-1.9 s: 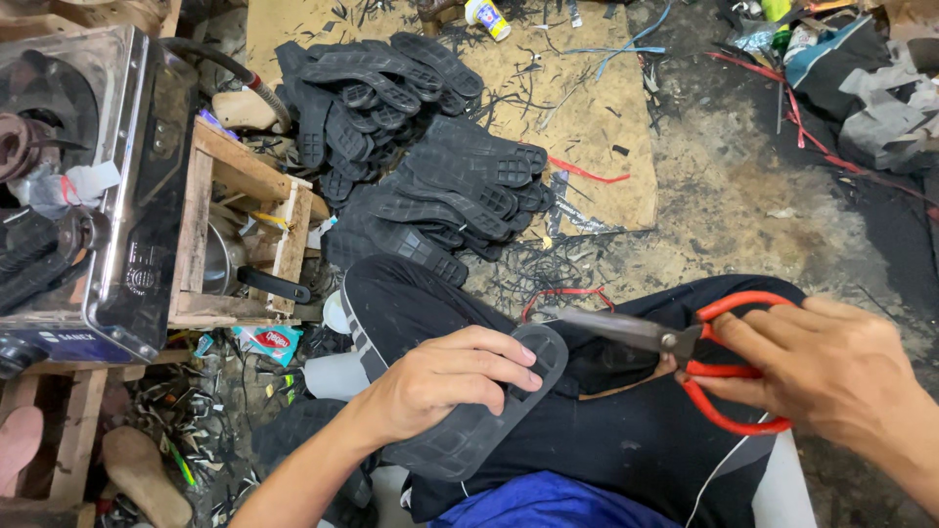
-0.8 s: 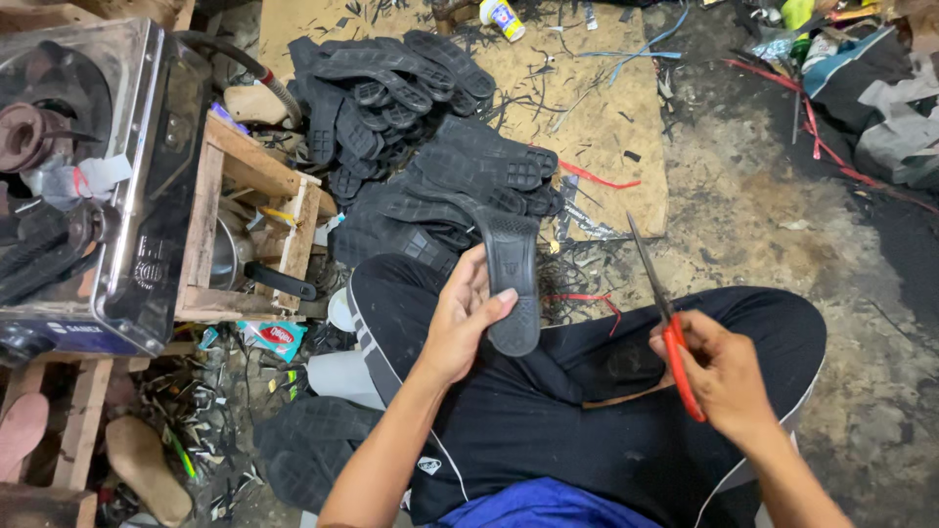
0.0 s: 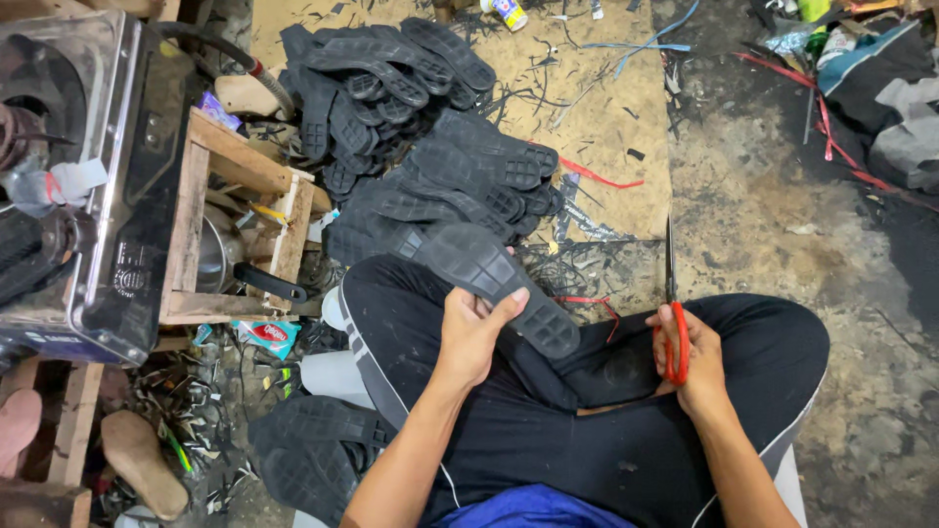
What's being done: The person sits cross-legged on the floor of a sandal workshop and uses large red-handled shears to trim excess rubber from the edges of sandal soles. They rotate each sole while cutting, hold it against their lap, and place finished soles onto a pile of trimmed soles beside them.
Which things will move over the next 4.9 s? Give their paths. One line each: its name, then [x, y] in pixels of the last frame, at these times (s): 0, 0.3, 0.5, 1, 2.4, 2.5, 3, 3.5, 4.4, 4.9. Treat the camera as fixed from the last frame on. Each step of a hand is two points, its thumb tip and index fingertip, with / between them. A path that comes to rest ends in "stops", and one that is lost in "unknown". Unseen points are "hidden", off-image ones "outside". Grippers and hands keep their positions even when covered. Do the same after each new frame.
large red-handled shears: [673, 305] [671, 303] [670, 303] [668, 304] [625, 335] [646, 327] [675, 312] [669, 316] [628, 353] [616, 378]
black rubber sandal sole: [491, 285] [496, 277] [502, 279] [506, 299] [477, 353] [416, 371] [290, 492] stops
black rubber sandal sole: hidden hidden hidden hidden hidden hidden hidden [465, 189] [480, 252] [516, 315]
left hand: [523, 295]/[511, 258] [531, 311]/[509, 269] [538, 319]/[521, 276] [531, 313]/[530, 290] [485, 342]/[478, 312] [416, 359]/[403, 324] [371, 340]/[350, 312] [514, 160]/[499, 150] [496, 286]/[473, 230] [477, 272]/[478, 248]
right hand: [662, 297]/[644, 314] [659, 298]/[644, 316] [658, 299]/[643, 317] [653, 301]/[641, 317] [614, 371]/[626, 359] [633, 348]/[636, 345] [662, 318]/[655, 326] [651, 317]/[652, 325] [617, 379]/[619, 369] [581, 410]/[601, 387]

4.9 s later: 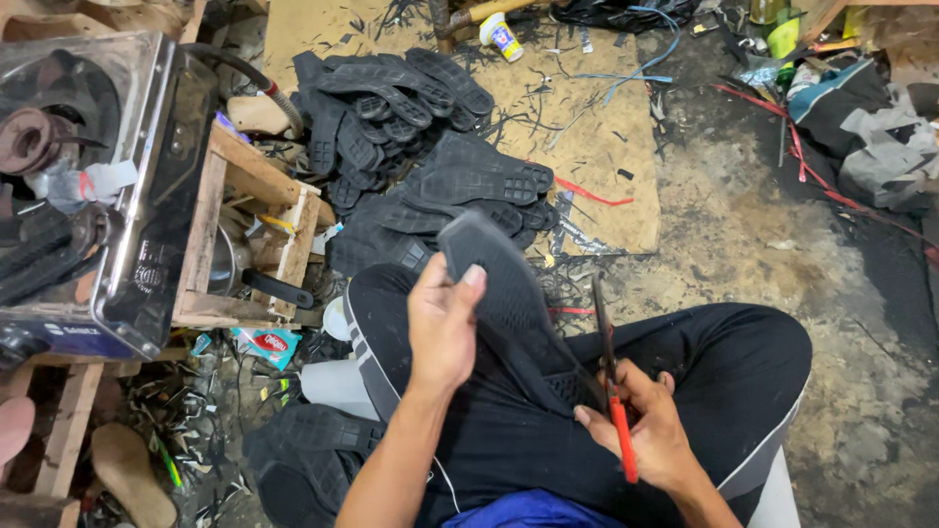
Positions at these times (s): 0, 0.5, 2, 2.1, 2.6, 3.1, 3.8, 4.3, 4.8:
large red-handled shears: [612, 381] [601, 349] [620, 355] [627, 363] [649, 375] [656, 368] [660, 381] [687, 362] [598, 346]
black rubber sandal sole: [516, 315] [536, 336] [549, 354] [549, 354] [546, 343] [547, 342] [544, 343] [504, 139] [445, 258]
left hand: [480, 274]/[481, 252] [513, 306]/[512, 281] [529, 328]/[538, 299] [524, 325]/[538, 295] [526, 327]/[551, 300] [528, 328]/[549, 301] [530, 337]/[559, 309] [452, 258]/[414, 220] [513, 299]/[470, 251]
right hand: [578, 413]/[597, 390] [576, 405]/[623, 347] [590, 411]/[635, 351] [601, 423]/[647, 359] [650, 439]/[683, 382] [648, 430]/[679, 370] [676, 443]/[699, 381] [663, 386]/[670, 385] [570, 402]/[620, 341]

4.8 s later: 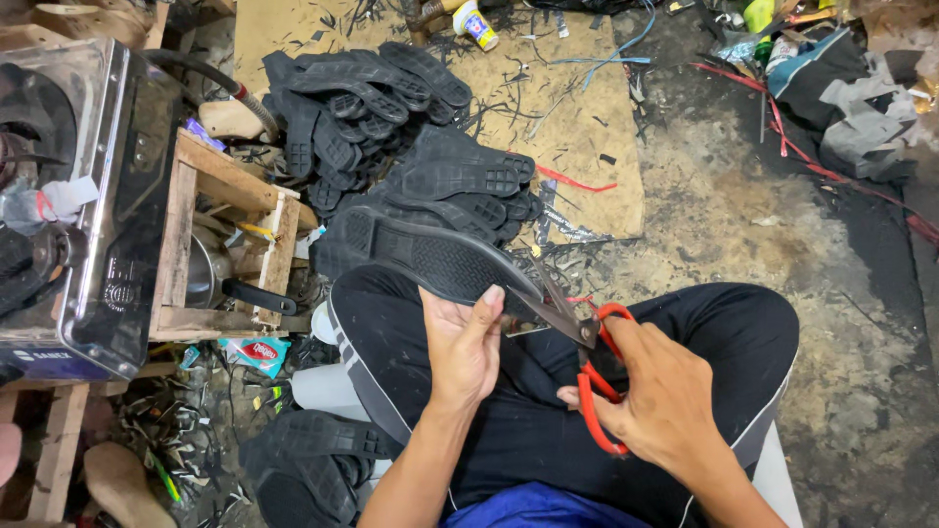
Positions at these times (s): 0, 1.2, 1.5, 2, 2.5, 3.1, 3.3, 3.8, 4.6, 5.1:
large red-handled shears: [585, 336] [584, 352] [577, 364] [576, 352] [594, 352] [584, 358] [573, 345] [567, 346] [575, 334] [610, 356]
black rubber sandal sole: [425, 257] [450, 263] [451, 277] [465, 274] [469, 279] [498, 323] [505, 328] [504, 330] [521, 335] [504, 317]
left hand: [497, 294]/[451, 248] [483, 300]/[448, 248] [473, 290]/[443, 239] [500, 309]/[460, 243] [484, 304]/[451, 243] [473, 290]/[462, 259] [477, 295]/[469, 264] [473, 300]/[476, 265] [513, 319]/[507, 283] [503, 306]/[510, 276]
right hand: [560, 394]/[607, 329] [564, 406]/[600, 350] [555, 420]/[591, 353] [548, 410]/[595, 357] [590, 390]/[602, 358] [574, 396]/[597, 361] [553, 405]/[592, 338] [544, 405]/[588, 337] [550, 393]/[598, 332] [586, 415]/[638, 359]

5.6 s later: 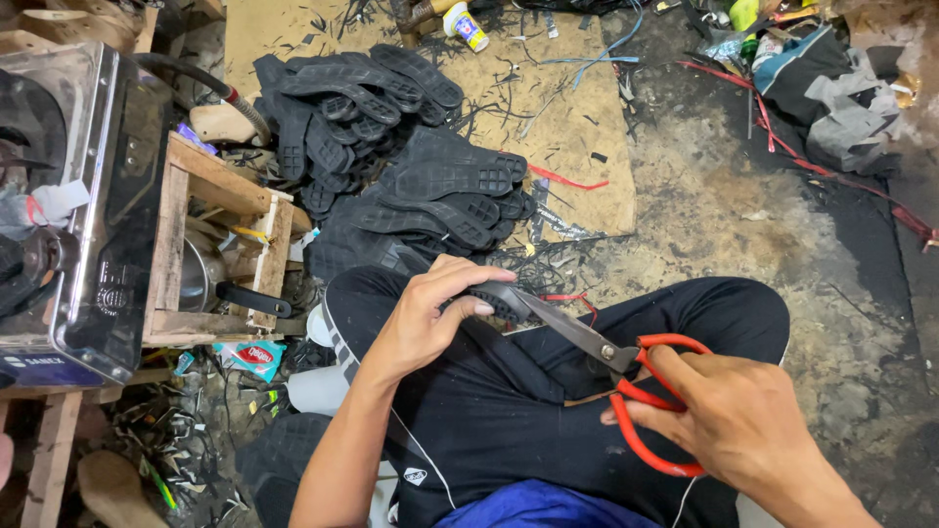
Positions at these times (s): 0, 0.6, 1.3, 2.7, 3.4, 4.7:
large red-handled shears: [618, 358] [611, 360] [619, 356] [577, 330] [577, 341] [615, 340]
black rubber sandal sole: [496, 311] [494, 321] [497, 318] [427, 249] [425, 230] [464, 262]
left hand: [478, 309]/[505, 278] [480, 314]/[509, 261] [481, 310]/[504, 247] [481, 291]/[432, 239] [478, 288]/[431, 226] [477, 274]/[467, 247]
right hand: [624, 414]/[654, 360] [614, 416]/[650, 361] [611, 416]/[651, 351] [545, 387]/[596, 323] [553, 401]/[602, 344] [596, 377]/[628, 372]

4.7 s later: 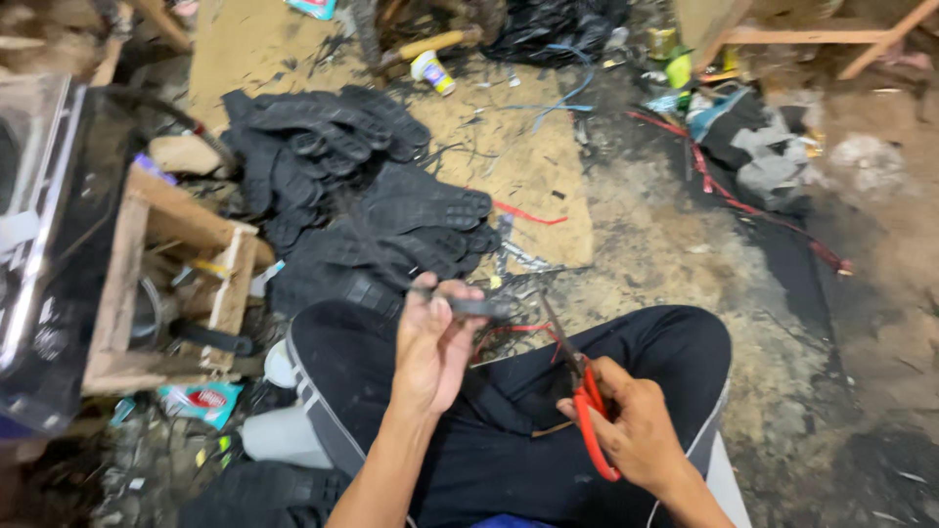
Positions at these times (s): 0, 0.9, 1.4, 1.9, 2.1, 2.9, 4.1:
large red-handled shears: [578, 367] [587, 352] [587, 354] [586, 353] [608, 337] [606, 319] [599, 283]
black rubber sandal sole: [433, 293] [435, 377] [426, 357] [412, 352] [421, 352] [444, 275] [421, 256]
left hand: [446, 305]/[436, 279] [513, 346]/[463, 335] [496, 341]/[445, 325] [485, 341]/[438, 319] [502, 352]/[459, 319] [456, 282]/[464, 276] [421, 250]/[432, 237]
right hand: [562, 403]/[591, 398] [577, 393]/[612, 356] [579, 398]/[614, 369] [582, 394]/[617, 357] [577, 371]/[607, 362] [574, 320]/[588, 314] [579, 272]/[591, 259]

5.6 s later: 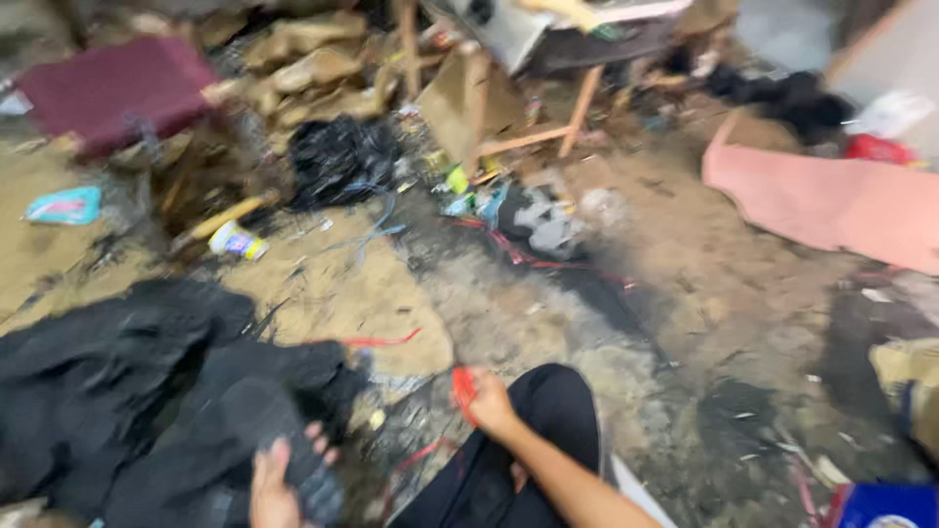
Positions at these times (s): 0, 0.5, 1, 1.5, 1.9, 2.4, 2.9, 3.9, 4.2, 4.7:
large red-handled shears: [461, 378] [456, 374] [456, 371] [456, 382] [468, 437] [489, 446] [473, 427] [480, 418] [459, 454] [471, 371]
black rubber sandal sole: [286, 444] [286, 449] [288, 447] [320, 437] [359, 443] [386, 447] [394, 467] [381, 497] [400, 470] [333, 424]
left hand: [276, 423]/[284, 400] [280, 438]/[292, 419] [285, 433]/[299, 415] [290, 430]/[336, 395] [342, 455]/[348, 401] [367, 451]/[339, 411] [384, 479]/[348, 428] [363, 493]/[348, 441] [400, 481]/[381, 439] [334, 403]/[323, 385]
right hand: [430, 376]/[435, 355] [427, 378]/[430, 358] [426, 377]/[432, 356] [421, 386]/[425, 371] [450, 466]/[449, 458] [473, 491]/[487, 474] [474, 461]/[486, 416] [469, 462]/[479, 443] [432, 514]/[446, 480] [437, 357]/[444, 359]

